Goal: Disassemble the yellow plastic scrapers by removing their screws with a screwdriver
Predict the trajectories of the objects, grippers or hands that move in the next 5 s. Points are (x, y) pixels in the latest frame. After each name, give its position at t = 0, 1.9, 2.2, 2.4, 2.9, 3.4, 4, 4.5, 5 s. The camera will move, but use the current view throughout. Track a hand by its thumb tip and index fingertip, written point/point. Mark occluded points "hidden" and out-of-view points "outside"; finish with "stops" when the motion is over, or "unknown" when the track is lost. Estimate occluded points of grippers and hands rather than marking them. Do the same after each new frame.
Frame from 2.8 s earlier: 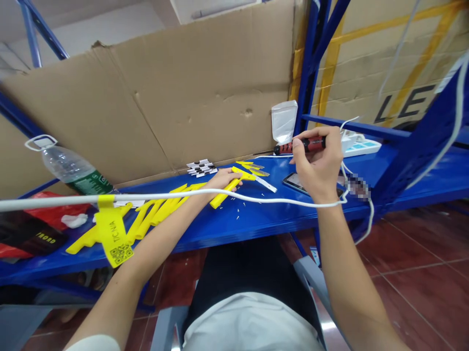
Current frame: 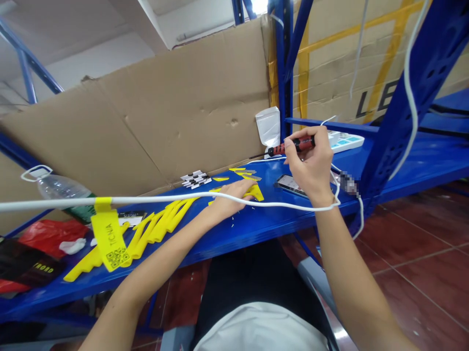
red and black screwdriver: hidden (263, 160) (267, 152) (276, 143) (277, 138) (271, 150) (261, 161) (261, 161) (269, 156)
yellow plastic scraper: (248, 193) (181, 214) stops
yellow plastic scraper: hidden hidden hidden hidden (83, 214) (190, 188) (225, 185) (229, 181) (228, 177)
black and white packaging card: hidden hidden hidden hidden (85, 197) (204, 178) (240, 176) (243, 176) (236, 173)
left hand: (251, 197)/(259, 186) (134, 218)/(131, 222) unknown

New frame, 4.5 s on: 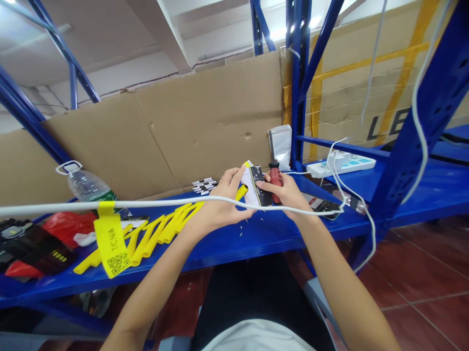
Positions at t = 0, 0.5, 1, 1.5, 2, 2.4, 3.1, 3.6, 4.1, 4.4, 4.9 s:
red and black screwdriver: (275, 174) (283, 170) (323, 162) (326, 161) (314, 162) (314, 162) (290, 166) (270, 169) (263, 178) (265, 180) (261, 180)
yellow plastic scraper: (243, 190) (242, 186) (270, 158) (271, 158) (262, 167) (262, 167) (254, 193) (224, 188) (220, 192) stops
black and white packaging card: (256, 186) (250, 183) (220, 183) (201, 181) (206, 180) (205, 170) hidden hidden hidden hidden hidden
left hand: (251, 208)/(252, 165) (245, 207)/(241, 162) (226, 197)/(212, 171) (206, 168)/(190, 172) (213, 175)/(199, 181) (200, 172)/(202, 170) (248, 180)/(252, 182) (235, 174)/(230, 178) (229, 175)/(226, 178) (230, 175)/(226, 178) (233, 181)/(231, 184)
right hand: (252, 182)/(268, 182) (264, 169)/(276, 174) (296, 154)/(308, 166) (300, 152)/(310, 165) (288, 157)/(299, 167) (288, 156)/(300, 166) (267, 166)/(278, 171) (262, 167)/(273, 174) (257, 180)/(261, 177) (260, 179)/(267, 178) (256, 181)/(262, 179)

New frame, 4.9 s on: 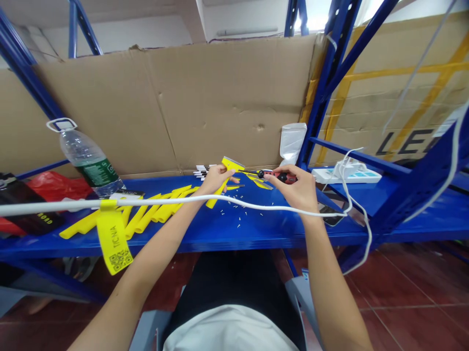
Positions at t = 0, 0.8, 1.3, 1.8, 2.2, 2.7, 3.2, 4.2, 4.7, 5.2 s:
red and black screwdriver: (270, 175) (270, 175) (271, 175) (269, 176) (272, 176) (274, 179) (272, 179) (278, 178) (280, 178) (290, 178)
yellow plastic scraper: (222, 183) (222, 184) (222, 185) (222, 188) (223, 189) (223, 190) (222, 190) (227, 194) (229, 199) (241, 194)
left hand: (238, 170)/(235, 173) (238, 172)/(235, 176) (237, 173)/(235, 176) (238, 173)/(237, 176) (241, 173)/(238, 180) (242, 176)/(240, 182) (240, 175)/(240, 181) (247, 183)/(248, 189) (250, 187)/(248, 194) (260, 188)/(261, 194)
right hand: (264, 174)/(271, 174) (266, 174)/(272, 175) (266, 173)/(272, 174) (267, 171)/(272, 175) (268, 174)/(281, 167) (273, 176)/(281, 167) (271, 174)/(283, 166) (277, 172)/(288, 168) (278, 173)/(288, 168) (292, 173)/(296, 170)

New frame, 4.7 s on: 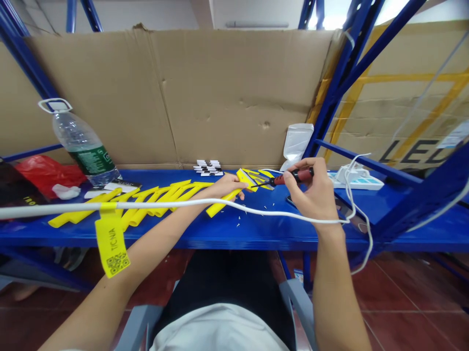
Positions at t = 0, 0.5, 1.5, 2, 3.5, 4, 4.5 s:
red and black screwdriver: (286, 178) (296, 179) (280, 181) (279, 180) (268, 180) (272, 180) (279, 176)
yellow plastic scraper: (230, 196) (242, 192) (231, 190) (230, 190) (222, 188) stops
left hand: (253, 185)/(250, 192) (263, 187)/(263, 193) (250, 184)/(248, 192) (250, 186)/(248, 194) (243, 183)/(242, 188) (247, 186)/(245, 194) (246, 186)/(246, 192)
right hand: (285, 173)/(296, 169) (299, 174)/(304, 171) (281, 179)/(286, 173) (280, 178)/(285, 172) (268, 177)/(273, 174) (274, 177)/(280, 171) (282, 170)/(287, 171)

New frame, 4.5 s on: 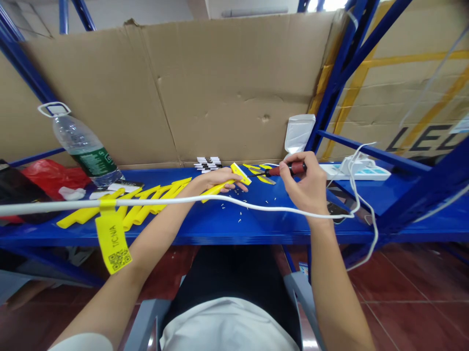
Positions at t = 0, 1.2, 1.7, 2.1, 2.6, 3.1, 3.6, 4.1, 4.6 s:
yellow plastic scraper: (225, 184) (232, 191) stops
left hand: (247, 182)/(247, 187) (252, 187)/(248, 188) (249, 185)/(248, 186) (254, 189)/(246, 191) (250, 187)/(248, 187) stops
right hand: (281, 164)/(286, 164) (277, 174)/(275, 170) (275, 169)/(276, 169) (276, 169)/(280, 165) (273, 169)/(275, 165) (272, 169)/(275, 167) (275, 167)/(282, 163) stops

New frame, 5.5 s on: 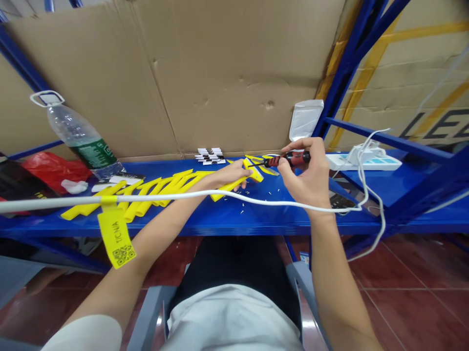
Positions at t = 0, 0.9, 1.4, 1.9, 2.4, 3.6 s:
red and black screwdriver: (282, 160) (280, 159) (282, 160) (288, 158) (296, 154) (338, 143)
yellow plastic scraper: (236, 183) (235, 181) (236, 181) (235, 179) (235, 177) (260, 177)
left hand: (254, 173)/(254, 172) (254, 169)/(254, 167) (253, 170)/(253, 168) (253, 168)/(251, 169) (254, 166)/(254, 168) (273, 181)/(273, 182)
right hand: (279, 156)/(289, 151) (280, 158)/(289, 151) (279, 157)/(285, 154) (286, 150)/(292, 152) (298, 144)/(304, 148) (350, 131)/(352, 137)

